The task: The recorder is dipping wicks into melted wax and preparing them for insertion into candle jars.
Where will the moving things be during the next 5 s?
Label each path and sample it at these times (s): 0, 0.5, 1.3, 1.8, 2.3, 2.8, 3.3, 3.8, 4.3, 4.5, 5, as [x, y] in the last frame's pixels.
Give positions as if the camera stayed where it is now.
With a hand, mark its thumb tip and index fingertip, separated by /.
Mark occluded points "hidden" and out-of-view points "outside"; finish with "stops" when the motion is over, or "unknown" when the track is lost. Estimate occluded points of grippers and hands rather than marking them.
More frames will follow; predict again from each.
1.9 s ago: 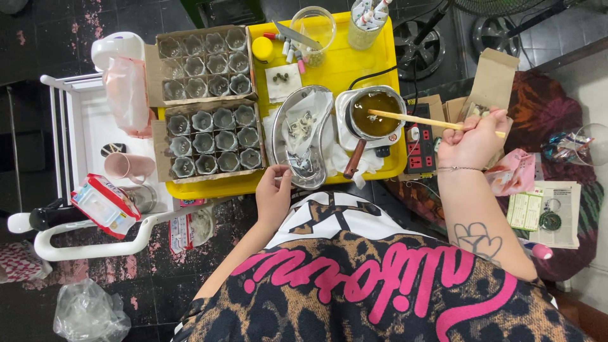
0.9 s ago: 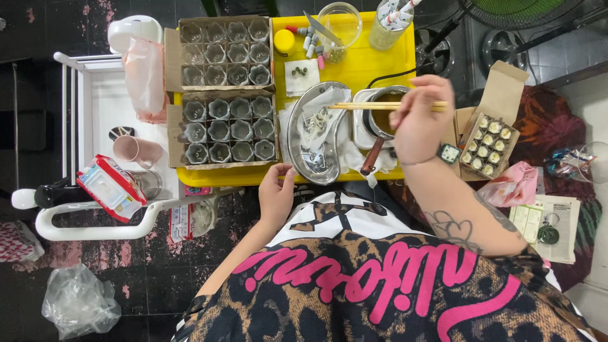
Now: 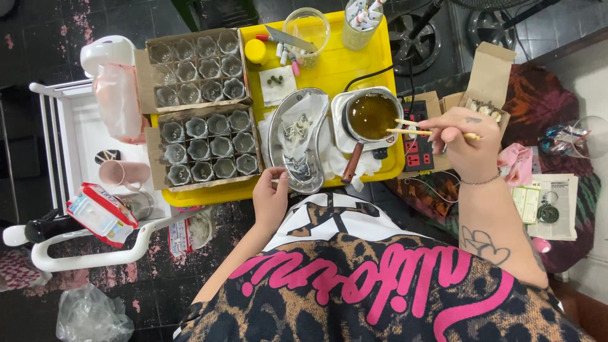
pair of wooden chopsticks: [435, 132] [436, 124] [423, 119] [420, 112] [425, 115] [444, 112] [452, 107] [452, 99] [379, 96] [371, 98] [463, 97]
short white wick with metal tab: hidden hidden hidden [364, 121] [356, 120] [371, 114] [377, 110] [374, 102] [318, 113] [313, 113] hidden
left hand: [286, 175]/[286, 172] [287, 176]/[287, 173] [331, 168]/[336, 164] [339, 169]/[346, 167] [336, 171]/[343, 167] [336, 175]/[344, 169] [336, 177]/[343, 170] [329, 177]/[335, 171] [317, 184]/[324, 178] stops
right hand: [445, 133]/[426, 125] [482, 103]/[465, 101] [446, 101]/[416, 101] [466, 80]/[445, 80] [489, 87]/[472, 84] [515, 86]/[500, 83] [524, 83]/[509, 78] [529, 72]/[512, 69] [423, 56]/[411, 59] [405, 61]/[397, 62] [547, 75]/[509, 72]

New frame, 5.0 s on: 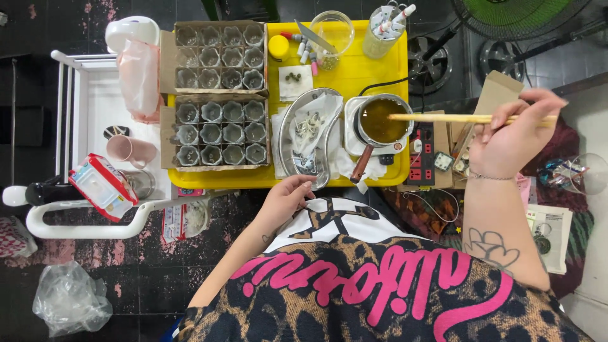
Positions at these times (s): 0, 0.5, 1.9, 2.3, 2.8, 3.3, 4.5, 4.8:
pair of wooden chopsticks: [471, 119] [440, 141] [431, 137] [450, 133] [454, 136] [458, 133] [426, 119] [447, 147]
short white wick with metal tab: hidden hidden [367, 130] [380, 124] [386, 125] [389, 122] hidden hidden
left hand: [308, 185]/[317, 180] [311, 184]/[318, 179] [316, 182]/[324, 178] [318, 182]/[325, 177] [317, 182]/[324, 177] [314, 182]/[321, 178] [297, 180]/[304, 177] [303, 179]/[310, 177]
right hand: [558, 108]/[521, 100] [463, 146]/[436, 144] [494, 120]/[483, 118] [521, 122]/[508, 119] [524, 127]/[512, 124] [531, 122]/[519, 119] [511, 118]/[457, 95] [491, 145]/[461, 131]

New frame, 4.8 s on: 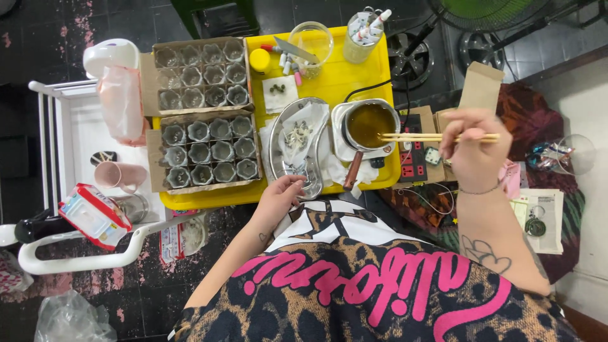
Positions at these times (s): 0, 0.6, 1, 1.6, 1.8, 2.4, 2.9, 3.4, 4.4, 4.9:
pair of wooden chopsticks: [438, 137] [424, 144] [399, 155] [410, 118] [380, 115] [360, 69] [399, 104] [396, 90] [398, 95] [399, 125]
small metal wax pot with wooden handle: [370, 125] [370, 125] [368, 127] [359, 126] [356, 125] [352, 126] [355, 122] [357, 122] stops
left hand: [300, 183]/[307, 180] [321, 184]/[329, 180] [334, 187]/[341, 181] [334, 181]/[341, 177] [332, 180]/[341, 180] [335, 181]/[341, 182] [336, 178]/[341, 179] [338, 176]/[344, 179] [339, 171]/[344, 176] [340, 169]/[345, 175]
right hand: [480, 131]/[449, 120] [435, 138]/[413, 142] [415, 163]/[393, 159] [433, 109]/[407, 116] [380, 101]/[378, 117] [355, 27]/[360, 55] [418, 66]/[404, 92] [408, 66]/[394, 85] [407, 69]/[396, 85] [414, 94]/[396, 110]

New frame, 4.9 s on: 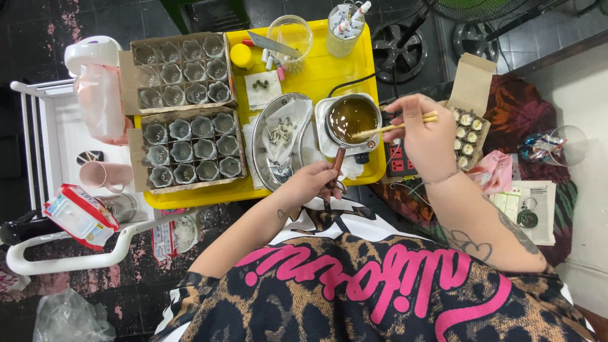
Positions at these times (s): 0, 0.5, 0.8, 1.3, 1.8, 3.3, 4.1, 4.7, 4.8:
pair of wooden chopsticks: [394, 126] [386, 138] [398, 142] [395, 102] [348, 96] [379, 100] [350, 104] [360, 99] [364, 99]
left hand: [335, 171]/[340, 177] [336, 171]/[340, 178] [335, 173]/[340, 180] [332, 171]/[339, 178] [331, 171]/[338, 176] [331, 172]/[336, 178] [363, 109]/[368, 83] [363, 99]/[363, 91] [368, 98]/[365, 89]
right hand: [409, 95]/[390, 111] [382, 143]/[369, 141] [393, 152]/[380, 152] [396, 85]/[383, 95] [326, 74]/[332, 100] [374, 86]/[368, 85] [356, 111]/[354, 95] [402, 110]/[408, 97] [408, 125]/[416, 97]

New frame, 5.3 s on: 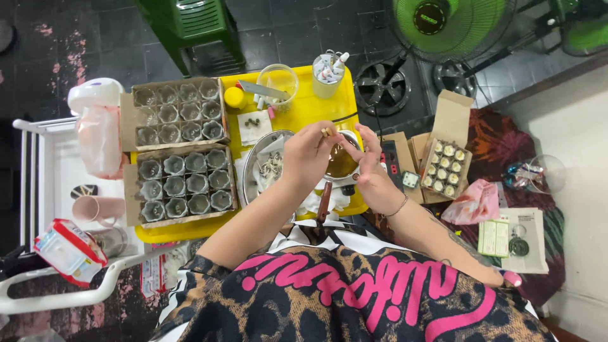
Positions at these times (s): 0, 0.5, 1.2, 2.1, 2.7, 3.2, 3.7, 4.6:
right hand: [365, 178]/[362, 129] [356, 176]/[359, 130] [362, 181]/[359, 126] [363, 180]/[361, 124] [364, 171]/[374, 125] [359, 203]/[368, 152] [348, 216]/[356, 180] [362, 212]/[381, 169]

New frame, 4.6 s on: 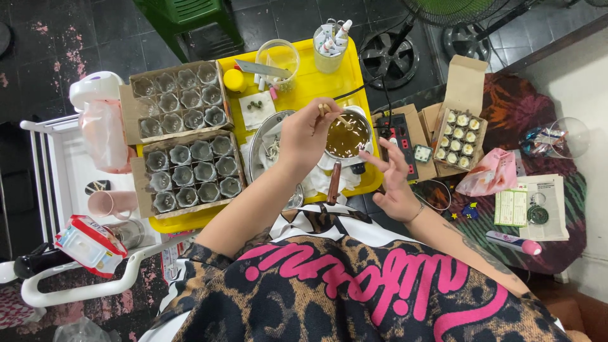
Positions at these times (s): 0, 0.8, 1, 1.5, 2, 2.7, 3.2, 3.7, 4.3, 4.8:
pair of wooden chopsticks: [334, 115] [335, 110] [333, 109] [339, 110] [350, 129] [350, 129] [344, 132] [337, 136] [344, 151] [349, 153]
left hand: [335, 114]/[335, 109] [341, 109]/[338, 104] [340, 108]/[338, 104] [340, 108]/[338, 105] [341, 132]/[346, 130] [342, 125]/[352, 125] [340, 132]/[344, 130] [327, 138]/[339, 136] [324, 173]/[337, 175] [327, 186]/[347, 187]
right hand: [373, 195]/[390, 150] [325, 175]/[347, 121] [325, 176]/[344, 122] [362, 162]/[390, 119] [391, 104]/[386, 81] [388, 143]/[378, 85] [388, 136]/[383, 79] [390, 140]/[349, 113] [394, 172]/[376, 106] [374, 179]/[362, 118]

